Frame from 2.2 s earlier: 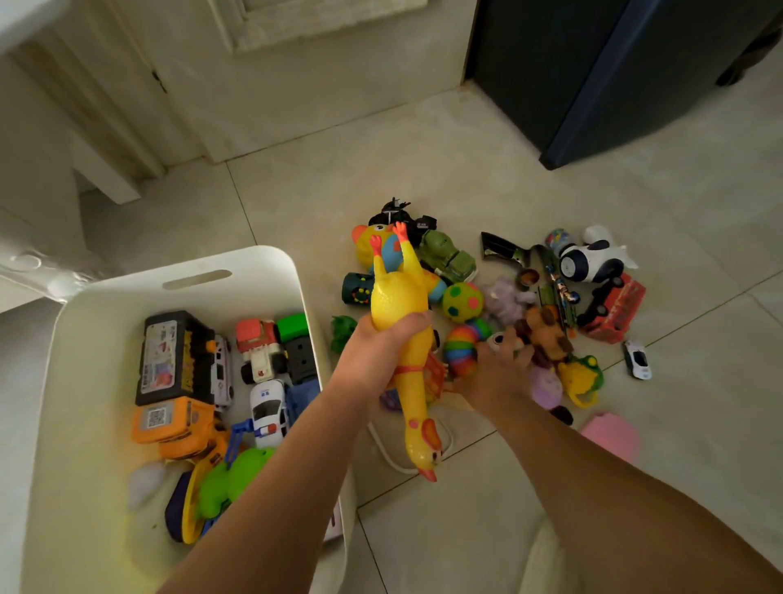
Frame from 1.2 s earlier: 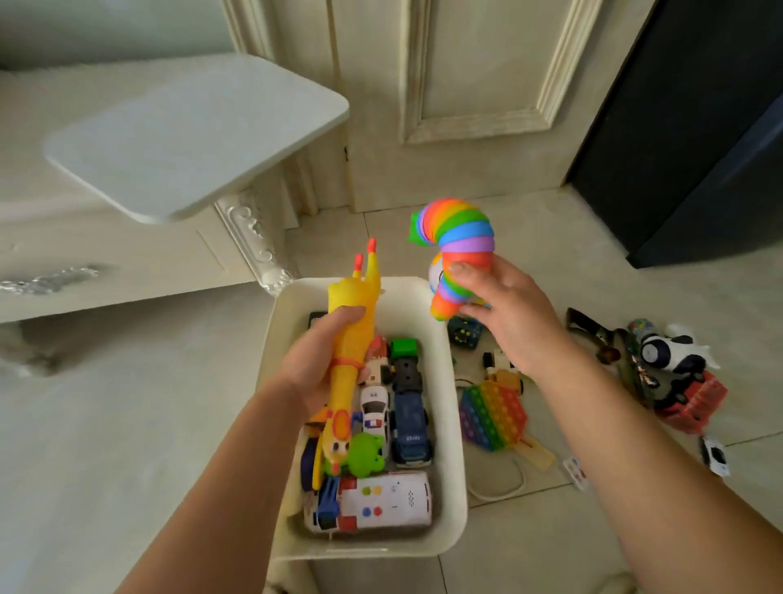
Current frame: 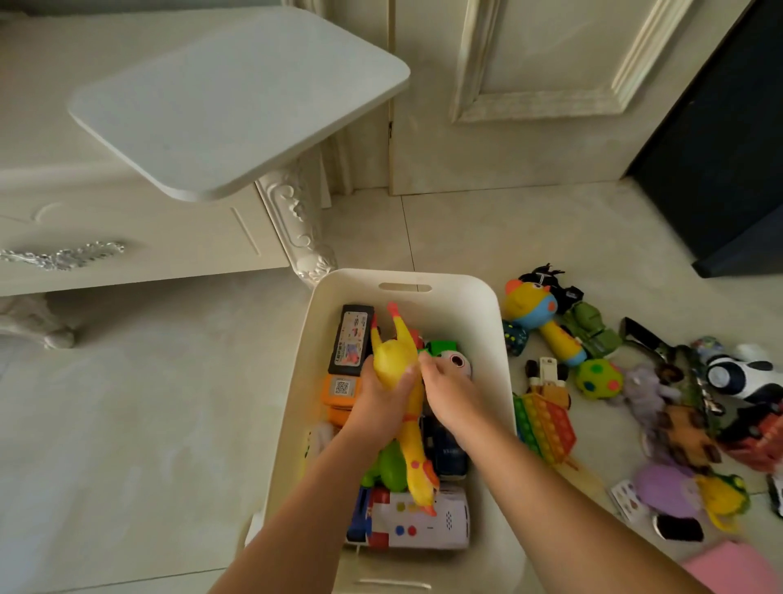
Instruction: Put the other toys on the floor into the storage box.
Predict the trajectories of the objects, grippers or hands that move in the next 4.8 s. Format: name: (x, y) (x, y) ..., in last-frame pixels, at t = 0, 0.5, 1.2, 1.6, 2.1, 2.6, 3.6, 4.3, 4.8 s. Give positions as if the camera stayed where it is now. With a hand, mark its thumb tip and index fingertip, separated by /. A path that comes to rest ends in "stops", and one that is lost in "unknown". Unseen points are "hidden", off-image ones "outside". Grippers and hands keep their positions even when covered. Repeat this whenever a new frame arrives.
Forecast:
yellow rubber chicken: (400, 380) (403, 394) (418, 389) stops
yellow-green spotted ball: (598, 378) (598, 378) (598, 378) (598, 378) (591, 394) (568, 370) (580, 329) (582, 312) (482, 247)
brown capybara toy: (686, 434) (686, 434) (686, 434) (686, 434) (686, 434) (686, 434) (586, 371) (587, 360) (528, 295)
green toy truck: (591, 328) (591, 328) (591, 328) (591, 328) (591, 328) (591, 328) (591, 328) (611, 323) (639, 239)
left hand: (410, 364)/(373, 353) (377, 436)/(386, 445) (555, 346)/(579, 335) (597, 405)/(592, 383) (586, 380)/(580, 365) (602, 352)/(563, 351) (583, 303)/(613, 330) (586, 284)/(607, 312) (480, 218)/(533, 257)
right hand: (416, 366)/(418, 361) (415, 417)/(419, 373) (602, 371)/(585, 346) (648, 428)/(638, 397) (588, 405)/(608, 375) (644, 364)/(651, 348) (644, 338)/(619, 353) (611, 339)/(616, 348) (650, 265)/(653, 274)

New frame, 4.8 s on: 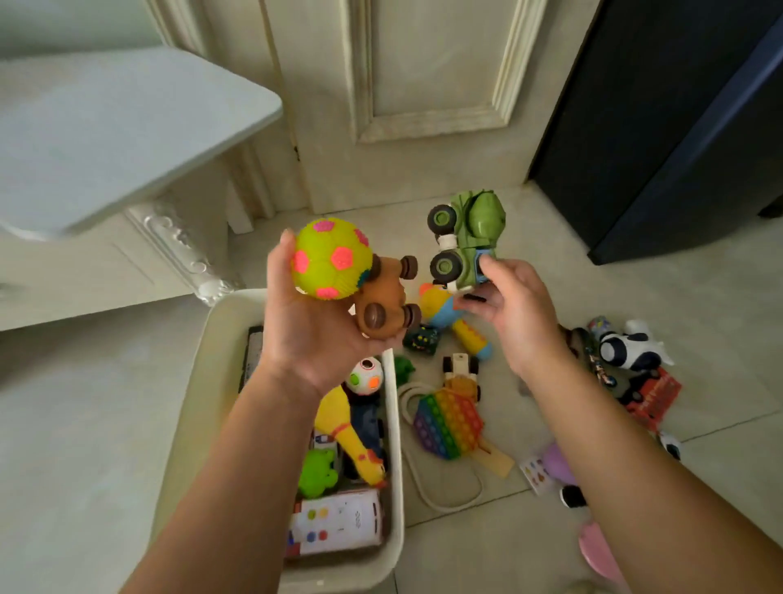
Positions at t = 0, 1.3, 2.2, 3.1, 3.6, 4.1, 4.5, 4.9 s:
yellow-green spotted ball: (330, 258) (258, 370) (298, 435) (288, 441) stops
brown capybara toy: (383, 298) (303, 400) hidden (365, 420) stops
green toy truck: (469, 239) (338, 342) stops
red toy bus: (652, 396) (652, 396) (652, 396) (652, 396) (654, 389) (565, 363) (470, 366) (473, 364)
left hand: (302, 234)/(381, 263) (235, 347)/(298, 360) (312, 451)/(290, 405) (530, 362)/(531, 350) (538, 395)/(542, 388) (549, 367)/(530, 371) (503, 364)/(491, 366) (503, 360)/(491, 360)
right hand: (480, 260)/(483, 268) (293, 366)/(291, 373) (356, 421)/(346, 393) (586, 370)/(572, 358) (618, 402)/(624, 389) (549, 380)/(562, 374) (567, 368)/(588, 356) (561, 407)/(606, 382)

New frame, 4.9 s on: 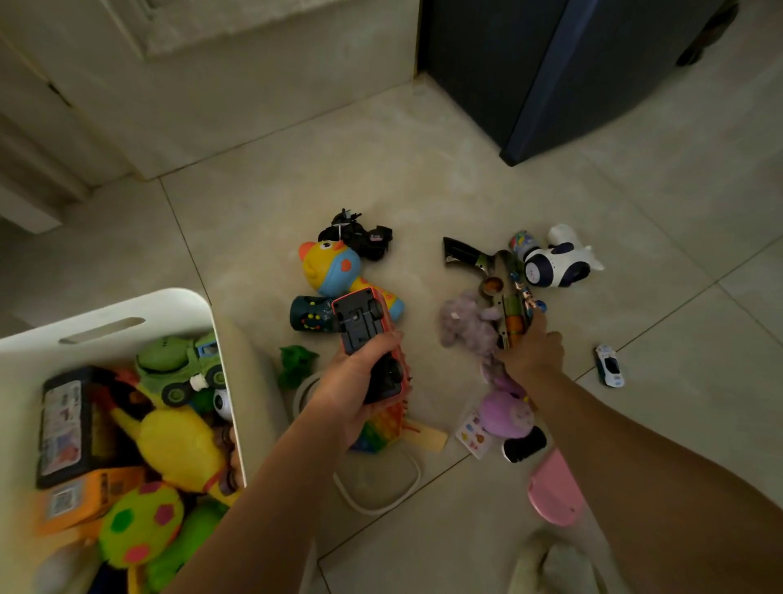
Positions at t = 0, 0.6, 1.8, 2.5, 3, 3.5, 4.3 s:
red toy bus: (369, 345) (283, 334) outside outside outside outside outside
toy gun: (507, 294) (443, 245) (142, 463) (159, 456) stops
left hand: (401, 335)/(393, 333) (305, 326)/(330, 324) outside outside outside outside/(11, 543) outside
right hand: (493, 352)/(537, 310) (428, 304)/(450, 285) (113, 587)/(213, 452) outside/(36, 521) outside outside outside/(93, 578)

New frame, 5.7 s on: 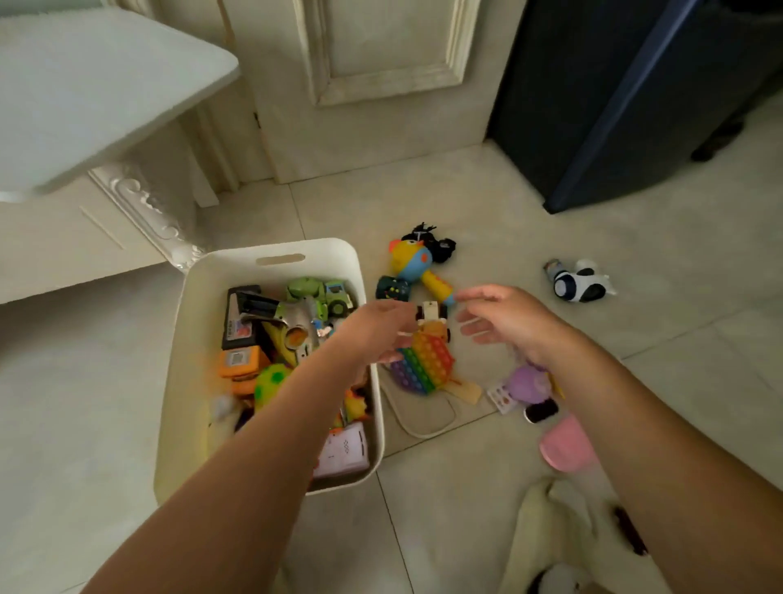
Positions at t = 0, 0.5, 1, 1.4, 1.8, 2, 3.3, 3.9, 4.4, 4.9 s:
purple round plush toy: (530, 383) (528, 380) (487, 376) (467, 373) (475, 373) (471, 380) (483, 384) (347, 327) (191, 414) (192, 410)
yellow and green corn rattle: (569, 378) (569, 378) (569, 378) (563, 369) (534, 367) (486, 348) (489, 357) (351, 267) (213, 357) (217, 354)
pink handheld water game: (568, 445) (568, 445) (568, 445) (568, 445) (568, 445) (568, 445) (547, 417) (413, 296) (259, 429) (249, 434)
small black oval toy: (541, 410) (541, 410) (541, 410) (541, 410) (541, 410) (541, 410) (530, 397) (433, 261) (259, 393) (265, 378)
left hand: (413, 307)/(417, 312) (492, 360)/(496, 359) (504, 353)/(495, 363) (481, 361)/(473, 362) (484, 347)/(487, 366) (483, 337)/(484, 369) (492, 335)/(497, 359) (332, 249)/(370, 287) (207, 330)/(233, 363) (211, 327)/(227, 357)
right hand: (467, 307)/(452, 300) (520, 385)/(529, 361) (481, 364)/(481, 359) (557, 371)/(569, 349) (525, 369)/(531, 354) (475, 347)/(479, 333) (507, 403)/(534, 393) (408, 276)/(390, 264) (252, 417)/(251, 380) (252, 398)/(257, 382)

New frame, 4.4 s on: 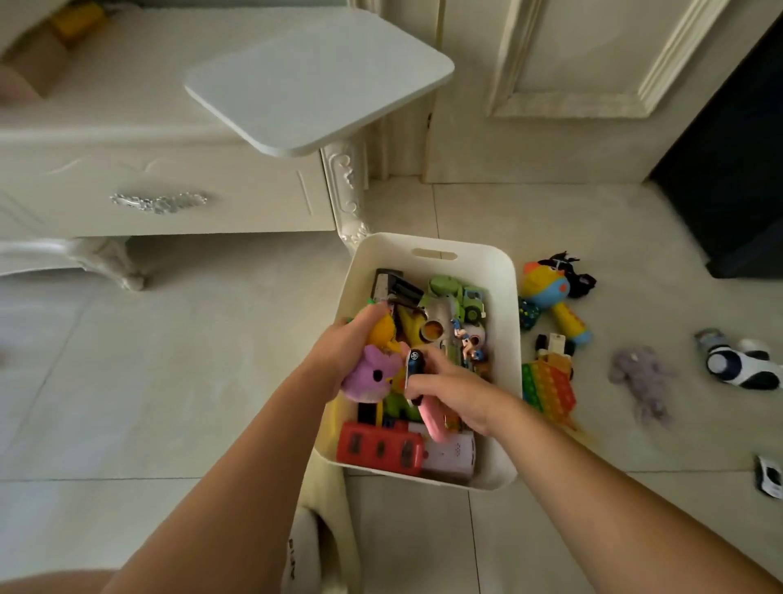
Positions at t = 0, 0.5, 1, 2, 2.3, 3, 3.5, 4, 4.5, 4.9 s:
purple round plush toy: (371, 374) (369, 371) (371, 386) (383, 404) (379, 401) (370, 394) stops
yellow and green corn rattle: (379, 328) (377, 325) (380, 333) (411, 366) (443, 416) (471, 448) stops
pink handheld water game: (428, 408) (402, 407) (414, 405) (414, 405) (402, 393) stops
small black oval toy: (415, 374) (412, 360) (423, 398) (443, 472) stops
small black and yellow toy car: outside outside outside outside outside outside outside outside (721, 542) (709, 479)
small white toy car: (770, 476) (770, 476) (770, 476) (770, 476) (770, 476) (770, 476) (770, 476) (770, 476) (761, 463) (694, 428)
left hand: (389, 303)/(387, 338) (387, 301)/(379, 331) (396, 318)/(369, 327) (386, 392)/(401, 349) (383, 402)/(386, 343) (565, 316)/(580, 311) outside (685, 486)/(696, 496) (661, 448)/(669, 454) (644, 410)/(628, 390)
right hand: (403, 393)/(398, 359) (392, 374)/(395, 361) (439, 370)/(440, 359) (396, 380)/(401, 333) (431, 429)/(447, 396) (583, 328)/(570, 325) outside outside (766, 462)/(767, 440) (692, 407)/(702, 393)

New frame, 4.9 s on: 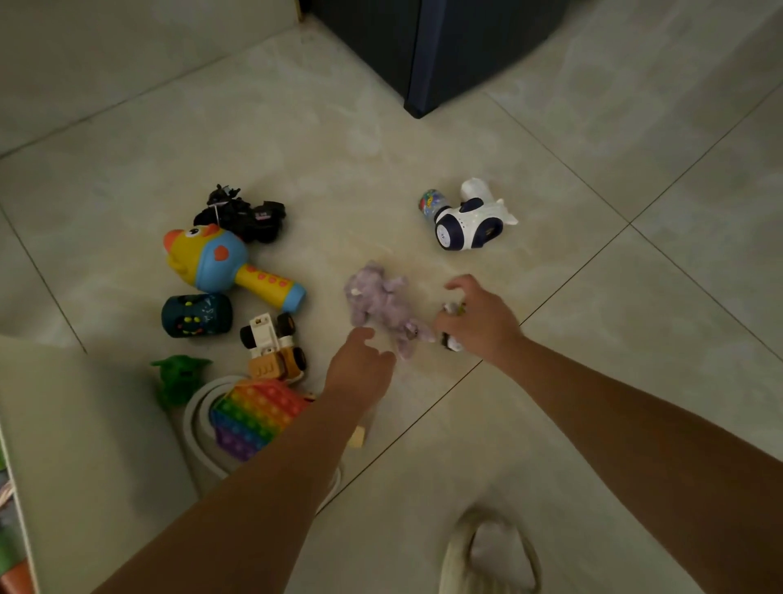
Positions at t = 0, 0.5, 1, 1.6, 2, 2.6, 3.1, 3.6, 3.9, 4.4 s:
small black and yellow toy car: (476, 397) (423, 324) (423, 340) (423, 373) hidden outside outside outside outside outside
small white toy car: (453, 327) (398, 318) (477, 276) hidden hidden hidden hidden outside outside outside
lilac plush bunny: (383, 305) (368, 318) (378, 313) (284, 312) hidden outside outside outside outside outside
white and navy robot dog: (472, 222) (472, 222) (470, 216) (359, 320) hidden outside outside outside outside outside
left hand: (390, 353)/(375, 330) (382, 301)/(377, 323) (387, 305)/(380, 313) (270, 290)/(298, 315) unknown
right hand: (435, 314)/(442, 284) (393, 297)/(397, 301) (465, 246)/(443, 208) (332, 328)/(328, 260) unknown

